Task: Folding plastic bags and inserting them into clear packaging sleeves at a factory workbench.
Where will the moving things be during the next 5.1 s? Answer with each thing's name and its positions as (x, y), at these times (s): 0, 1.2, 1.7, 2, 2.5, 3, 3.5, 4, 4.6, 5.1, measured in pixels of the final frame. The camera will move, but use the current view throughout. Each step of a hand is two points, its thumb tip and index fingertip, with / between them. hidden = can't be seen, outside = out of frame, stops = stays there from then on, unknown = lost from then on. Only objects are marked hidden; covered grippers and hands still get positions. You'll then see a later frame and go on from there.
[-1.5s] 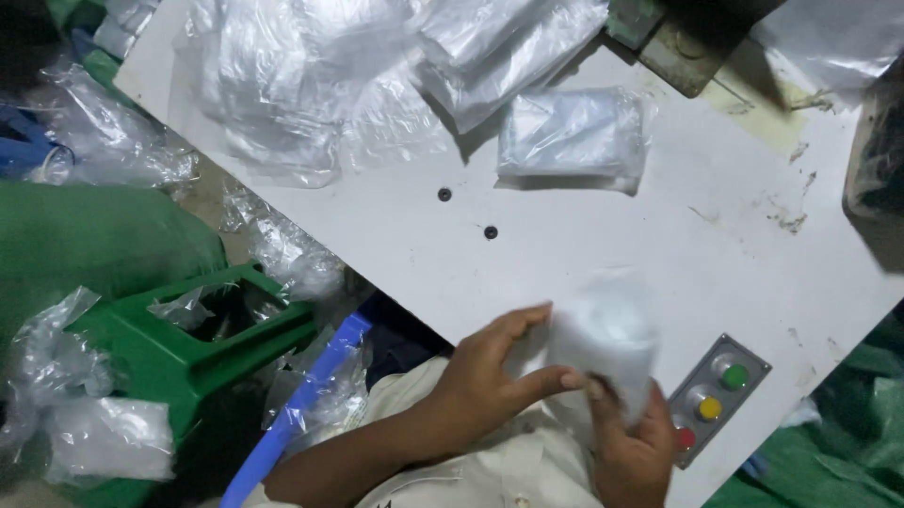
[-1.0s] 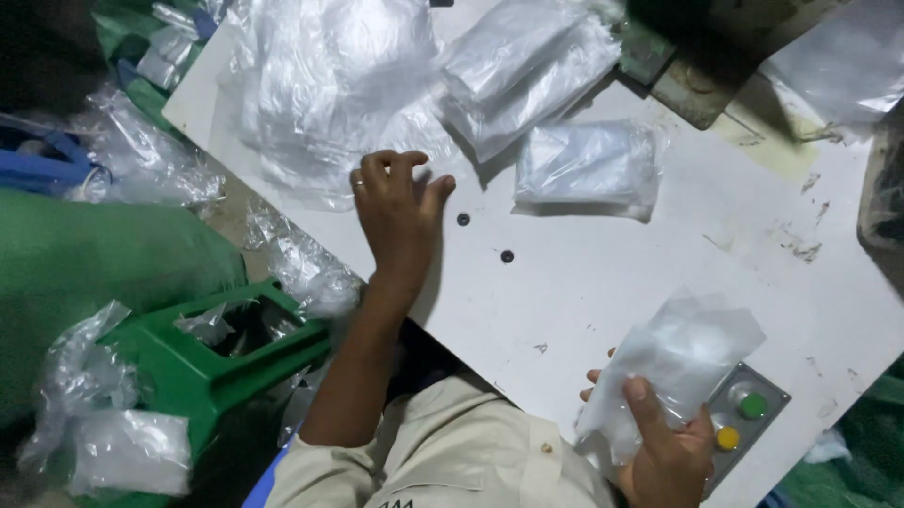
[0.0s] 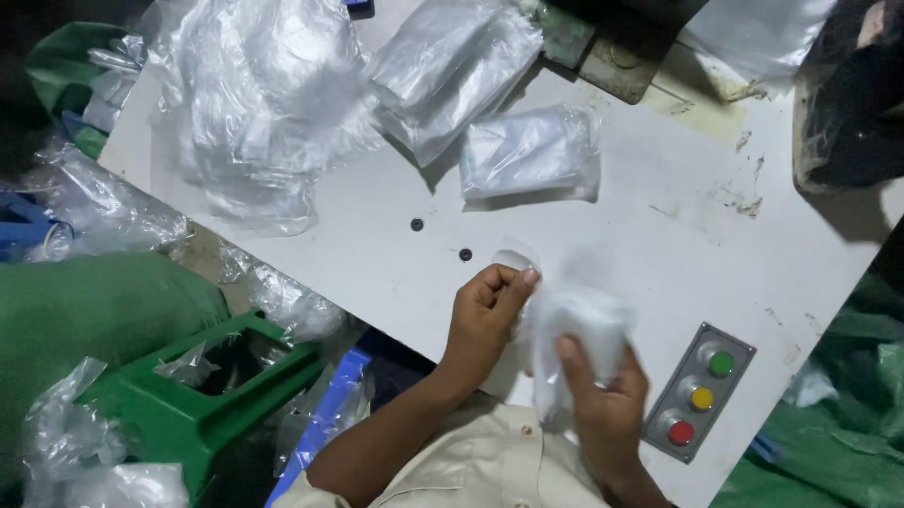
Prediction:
folded stack of plastic bags: (582, 332) (613, 283) (583, 293) (560, 361) (580, 360) (591, 281) (608, 280) (665, 368) hidden hidden
clear packaging sleeve: (517, 289) (546, 261) (576, 305) hidden hidden hidden hidden hidden hidden hidden
sleeved packet of plastic bags: (528, 154) (528, 154) (528, 154) (528, 154) (528, 154) (528, 154) (528, 154) (528, 154) (563, 220) (549, 218)
left hand: (527, 297)/(523, 296) (599, 329)/(601, 274) (567, 292)/(570, 279) (573, 332)/(559, 313) (576, 349)/(566, 333) (589, 315)/(583, 317) (621, 324)/(622, 330) (682, 345)/(667, 318) (579, 273)/(585, 244) (565, 282)/(548, 222)
right hand: (557, 348)/(568, 315) (616, 310)/(633, 301) (555, 384)/(569, 331) (583, 354)/(587, 322) (627, 331)/(628, 304) outside (731, 296)/(713, 313) (677, 361)/(672, 342) (752, 313)/(760, 299) (570, 226)/(592, 195)

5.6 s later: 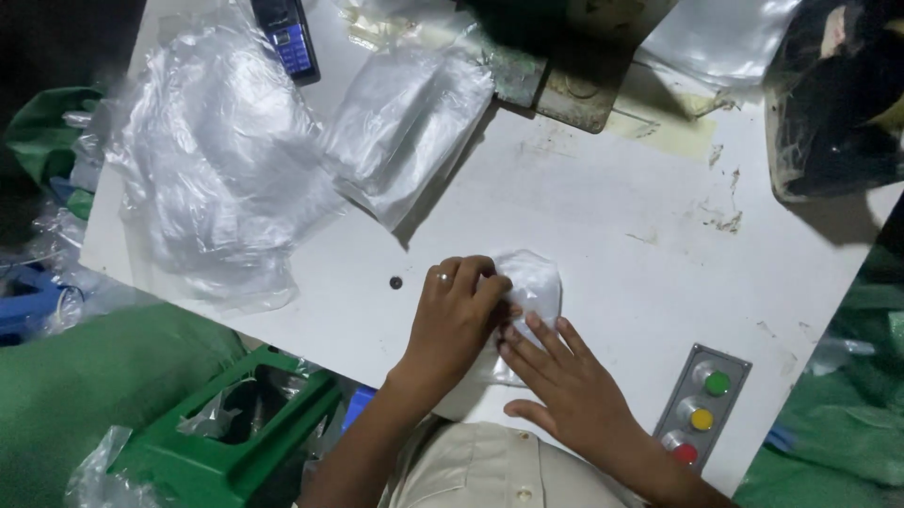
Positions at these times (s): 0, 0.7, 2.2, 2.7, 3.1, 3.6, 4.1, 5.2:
sleeved packet of plastic bags: (523, 299) (517, 382) (564, 331) (796, 381) hidden hidden hidden hidden
folded stack of plastic bags: hidden hidden hidden (704, 37) (704, 37) (704, 37) (704, 37) (727, 57)
left hand: (506, 299)/(501, 289) (514, 347)/(504, 337) (598, 362)/(592, 366) (623, 399)/(616, 367) (376, 433)/(372, 426) (355, 374)/(362, 395) (362, 404)/(346, 410) outside
right hand: (507, 401)/(504, 352) (537, 366)/(540, 354) (608, 352)/(605, 371) (779, 401)/(803, 391) (771, 430)/(756, 437) (573, 335)/(566, 340) (600, 356)/(592, 356) (740, 77)/(792, 54)

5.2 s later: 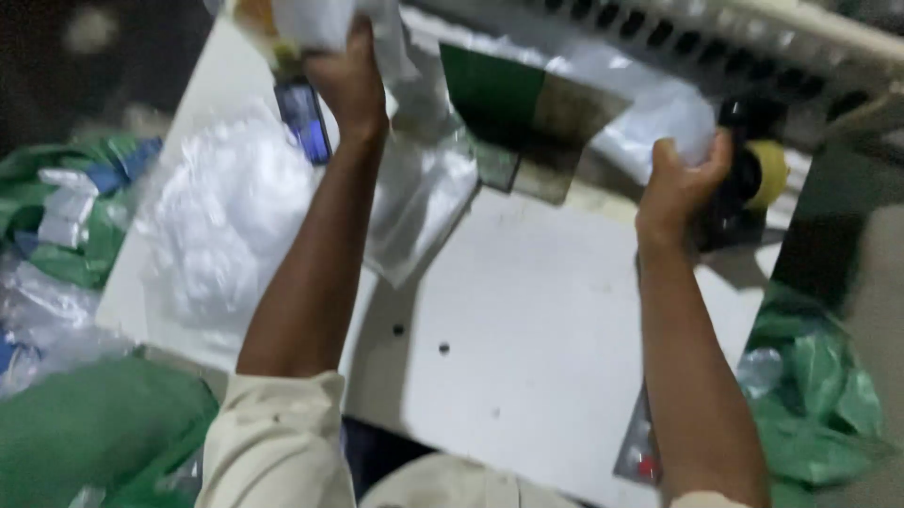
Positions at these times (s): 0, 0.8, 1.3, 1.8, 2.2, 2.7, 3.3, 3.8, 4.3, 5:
folded stack of plastic bags: (657, 127) (658, 415) (507, 472) (487, 411) (542, 358) (549, 341) (509, 350) (509, 341) (471, 375) (416, 334)
folded stack of plastic bags: (339, 28) (509, 310) (497, 286) stops
clear packaging sleeve: hidden hidden hidden hidden hidden (302, 266) (372, 332) (439, 352) (406, 346) (382, 330)
left hand: (394, 52)/(384, 63) (506, 337)/(466, 282) (481, 457)/(469, 460) (477, 423)/(486, 406) (325, 259)/(303, 258) (324, 282)/(315, 285) (352, 335)/(339, 341) (426, 323)/(431, 336) (453, 358)/(446, 354) (431, 368)/(408, 327)
right hand: (668, 141)/(703, 126) (650, 483)/(676, 458) (515, 504)/(514, 466) (493, 449)/(498, 386) (516, 380)/(535, 344) (529, 363)/(544, 335) (492, 374)/(498, 353) (489, 362)/(502, 344) (464, 367)/(471, 329) (432, 350)/(443, 323)

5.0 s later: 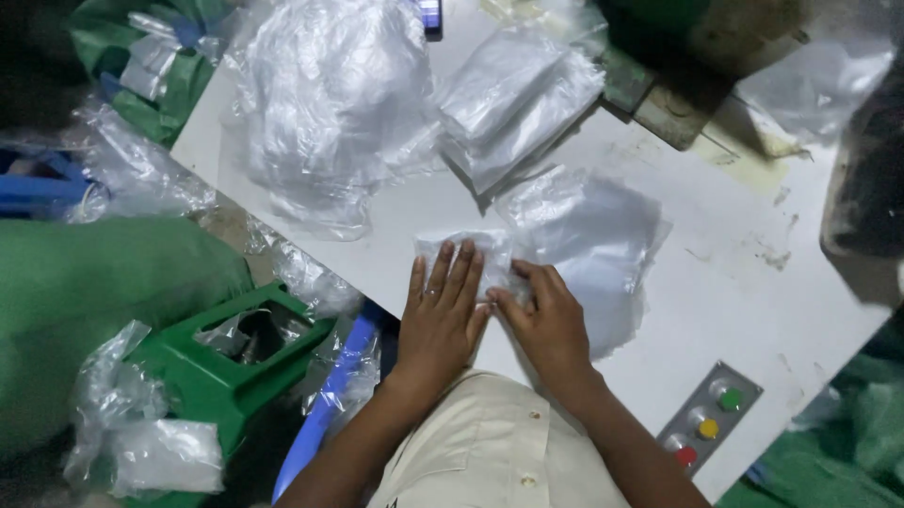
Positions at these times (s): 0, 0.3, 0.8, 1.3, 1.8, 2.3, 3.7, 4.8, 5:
folded stack of plastic bags: (487, 268) (480, 286) (481, 340) (476, 343) (583, 303) (691, 296) (723, 352) stops
folded stack of plastic bags: (593, 247) (593, 247) (593, 247) (593, 247) (593, 247) (593, 247) (582, 271) (560, 380) (583, 327)
clear packaging sleeve: (455, 254) (479, 273) hidden hidden hidden hidden hidden hidden hidden
left hand: (495, 306)/(484, 256) (472, 272)/(469, 239) (481, 313)/(472, 292) (465, 306)/(455, 295) (600, 351)/(593, 341) (737, 333)/(728, 333) (565, 268)/(531, 239) (554, 393)/(521, 377) (571, 337)/(536, 285)
right hand: (502, 287)/(518, 264) (498, 283)/(500, 242) (493, 319)/(497, 281) (485, 306)/(489, 298) outside outside (601, 298)/(640, 273) (595, 385)/(554, 379) (611, 344)/(608, 344)

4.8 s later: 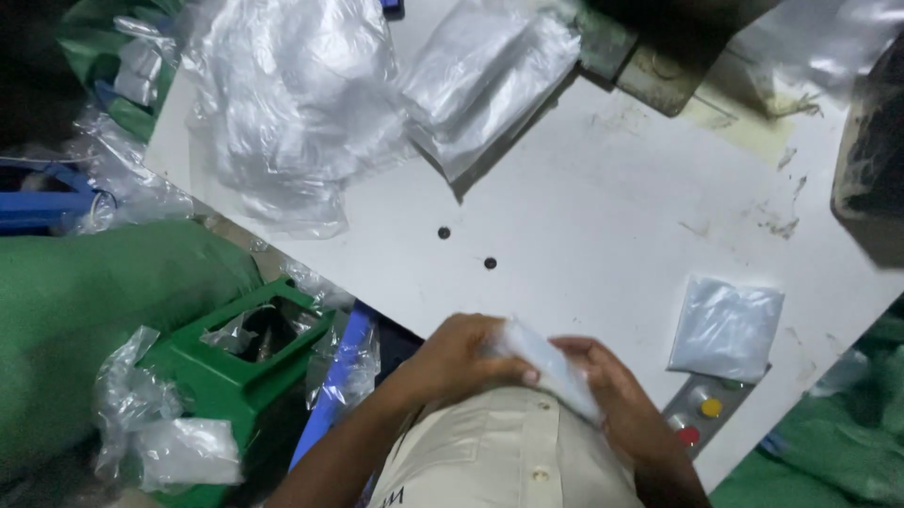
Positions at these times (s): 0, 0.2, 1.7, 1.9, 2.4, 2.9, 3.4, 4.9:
folded stack of plastic bags: (548, 370) (571, 314) (606, 274) (575, 290) (586, 255) (637, 253) (598, 256) (604, 256)
clear packaging sleeve: hidden hidden (541, 277) (551, 299) (561, 212) (596, 231) (594, 269) hidden
left hand: (537, 386)/(507, 368) (554, 326)/(515, 273) (520, 225)/(525, 248) (551, 231)/(555, 253) (607, 262)/(598, 252) (606, 278)/(621, 255) (585, 251)/(597, 225) (592, 284)/(590, 284)
right hand: (584, 374)/(545, 368) (600, 331)/(597, 331) (582, 285)/(597, 277) (569, 305)/(575, 276) (589, 290)/(592, 269) (665, 272)/(669, 255) (578, 304)/(620, 272) outside

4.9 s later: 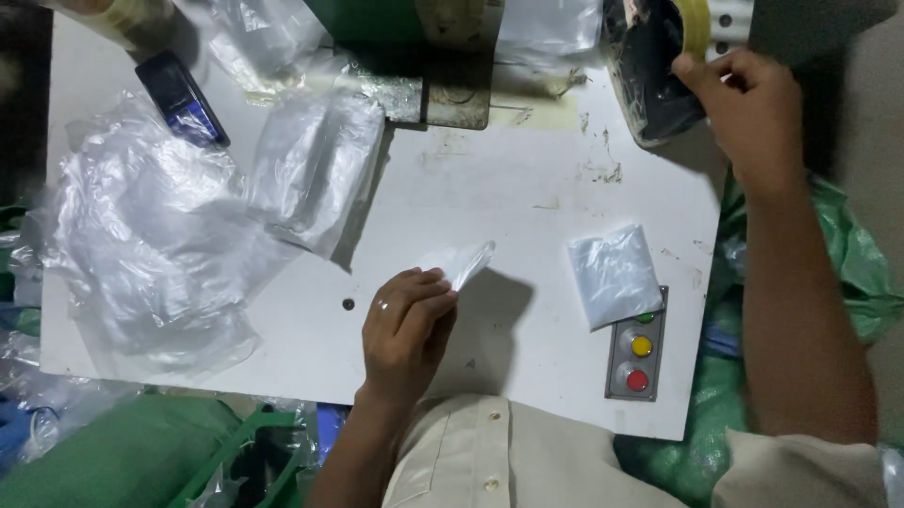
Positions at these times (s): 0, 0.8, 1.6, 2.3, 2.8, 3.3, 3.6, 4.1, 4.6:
folded stack of plastic bags: (614, 275) (614, 275) (614, 275) (824, 285) hidden hidden hidden hidden hidden
folded stack of plastic bags: (459, 268) (495, 272) (568, 305) (843, 272) hidden hidden hidden hidden hidden
sleeved packet of plastic bags: (322, 169) (322, 169) (322, 169) (431, 212) (512, 254) (491, 299) (490, 346) (488, 348) (489, 355)
left hand: (455, 297)/(450, 298) (520, 304)/(514, 309) (474, 273)/(474, 251) (436, 265)/(434, 263) (501, 302)/(504, 268) (488, 298)/(481, 286) (482, 338)/(479, 316) (471, 330)/(477, 312) (472, 330)/(466, 321)
right hand: (697, 54)/(715, 83) (532, 290)/(532, 306) (588, 308)/(596, 284) (803, 273)/(859, 286) (547, 256)/(550, 236) (508, 325)/(540, 284) (499, 341)/(509, 266) (497, 348)/(506, 302) (501, 329)/(506, 323)

